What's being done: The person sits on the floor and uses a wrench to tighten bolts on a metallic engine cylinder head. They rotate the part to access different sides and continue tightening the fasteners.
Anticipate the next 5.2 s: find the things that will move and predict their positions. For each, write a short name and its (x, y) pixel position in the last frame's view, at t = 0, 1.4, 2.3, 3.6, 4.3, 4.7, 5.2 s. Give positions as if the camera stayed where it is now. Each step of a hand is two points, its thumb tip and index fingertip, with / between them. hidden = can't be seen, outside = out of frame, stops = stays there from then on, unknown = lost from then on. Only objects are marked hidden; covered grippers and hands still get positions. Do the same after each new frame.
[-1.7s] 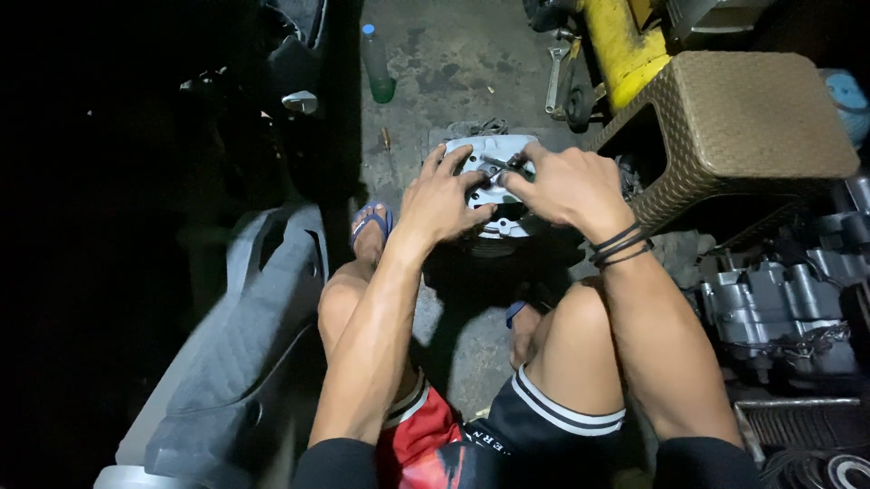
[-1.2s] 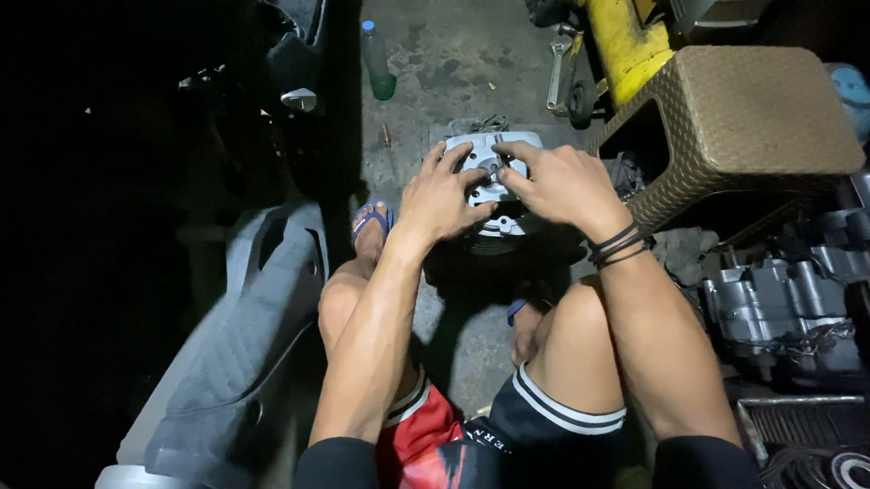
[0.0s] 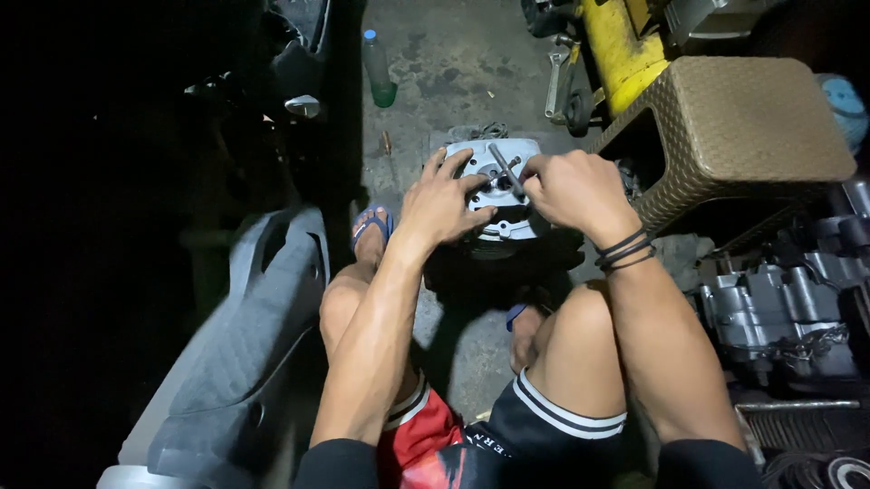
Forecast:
right hand: (536, 177)/(530, 173) (538, 185)/(525, 176) (531, 182)/(523, 176) (520, 181)/(508, 158) (492, 182)/(506, 184) (488, 166)/(506, 153) (485, 186)/(490, 175)

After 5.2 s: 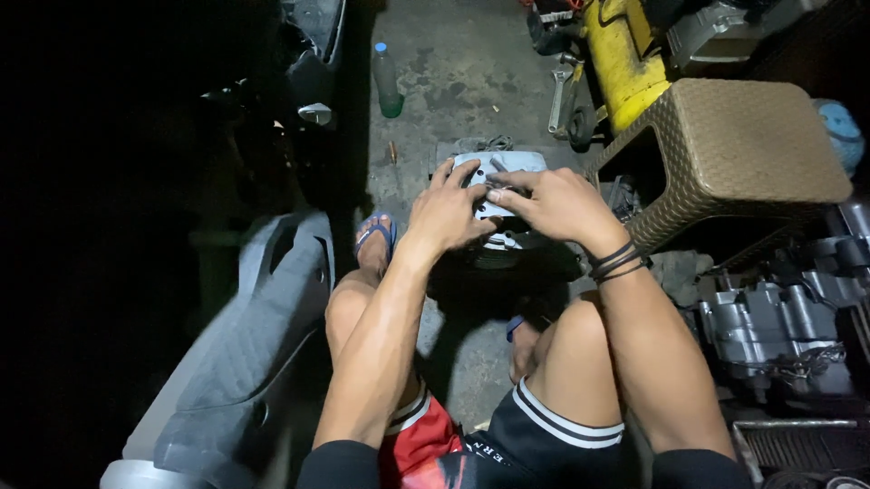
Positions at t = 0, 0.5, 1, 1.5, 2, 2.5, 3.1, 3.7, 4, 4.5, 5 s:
right hand: (493, 195)/(497, 185) (511, 177)/(536, 196) (508, 176)/(531, 168) (500, 186)/(509, 177) (515, 176)/(538, 179) (507, 179)/(517, 165) (546, 181)/(525, 161) (535, 192)/(511, 165) (553, 184)/(542, 166) (531, 195)/(511, 169) (528, 197)/(512, 186)

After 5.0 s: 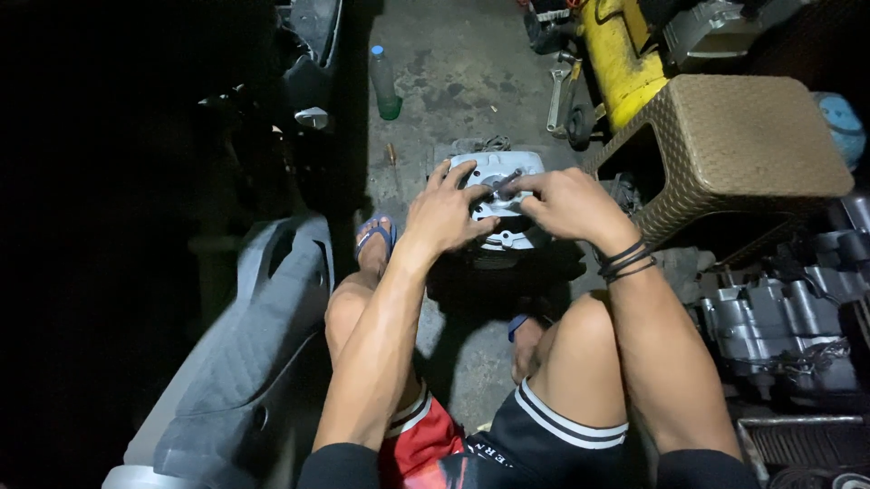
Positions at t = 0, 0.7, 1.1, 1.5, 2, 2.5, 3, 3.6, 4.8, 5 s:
right hand: (524, 196)/(507, 186) (539, 191)/(538, 193) (529, 189)/(515, 164) (529, 196)/(518, 190) (535, 180)/(530, 170) (526, 193)/(509, 163) (521, 198)/(513, 188) (530, 193)/(525, 186) (540, 188)/(531, 169) (528, 196)/(516, 186)

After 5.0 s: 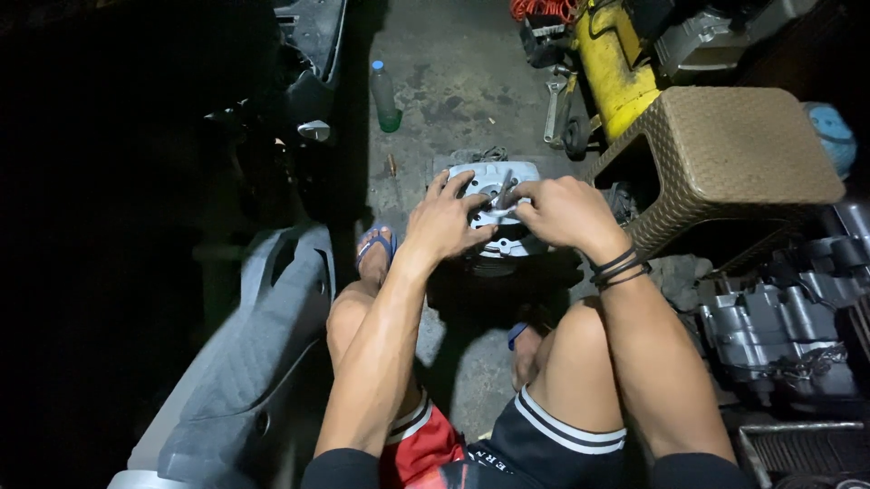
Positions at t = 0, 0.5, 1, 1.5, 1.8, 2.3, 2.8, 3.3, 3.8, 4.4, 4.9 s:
right hand: (525, 204)/(513, 195) (530, 197)/(528, 181) (527, 197)/(518, 174) (517, 200)/(507, 188) (519, 198)/(510, 175) (516, 202)/(504, 186) (527, 202)/(521, 193) (532, 199)/(525, 190) (527, 197)/(519, 176) (525, 203)/(516, 173) (521, 201)/(507, 166)

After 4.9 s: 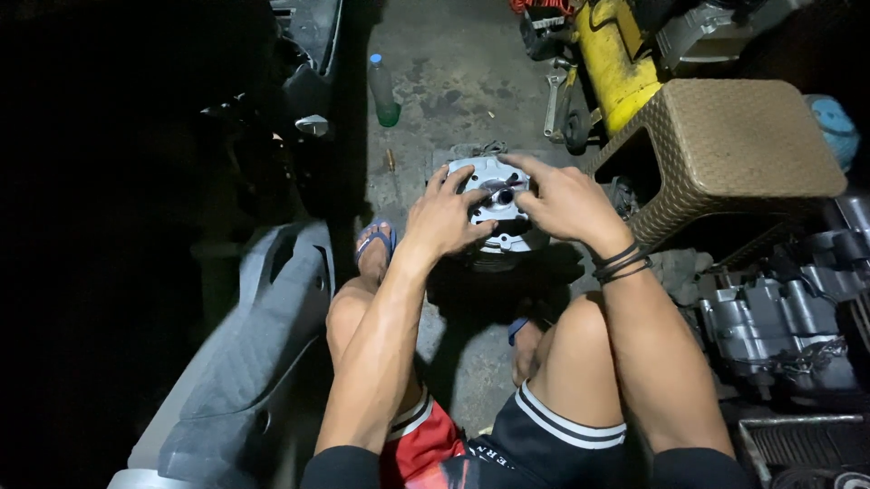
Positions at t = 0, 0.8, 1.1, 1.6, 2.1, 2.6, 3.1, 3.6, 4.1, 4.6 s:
right hand: (522, 196)/(508, 160) (541, 189)/(539, 161) (544, 179)/(541, 184) (547, 176)/(550, 194) (541, 180)/(532, 171) (547, 184)/(540, 174) (544, 184)/(541, 189) (539, 196)/(521, 160) (543, 190)/(540, 165) (545, 182)/(537, 190)

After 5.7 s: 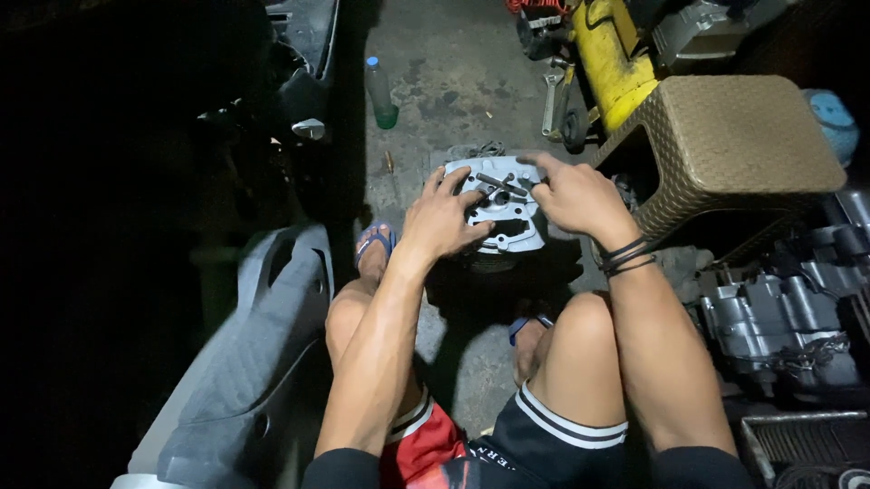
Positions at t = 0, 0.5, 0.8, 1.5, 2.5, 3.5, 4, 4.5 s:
right hand: (538, 186)/(535, 166) (545, 181)/(533, 180) (537, 195)/(523, 152) (534, 179)/(526, 166) (530, 197)/(537, 170) (541, 189)/(538, 171) (555, 180)/(561, 201) (538, 195)/(531, 164)

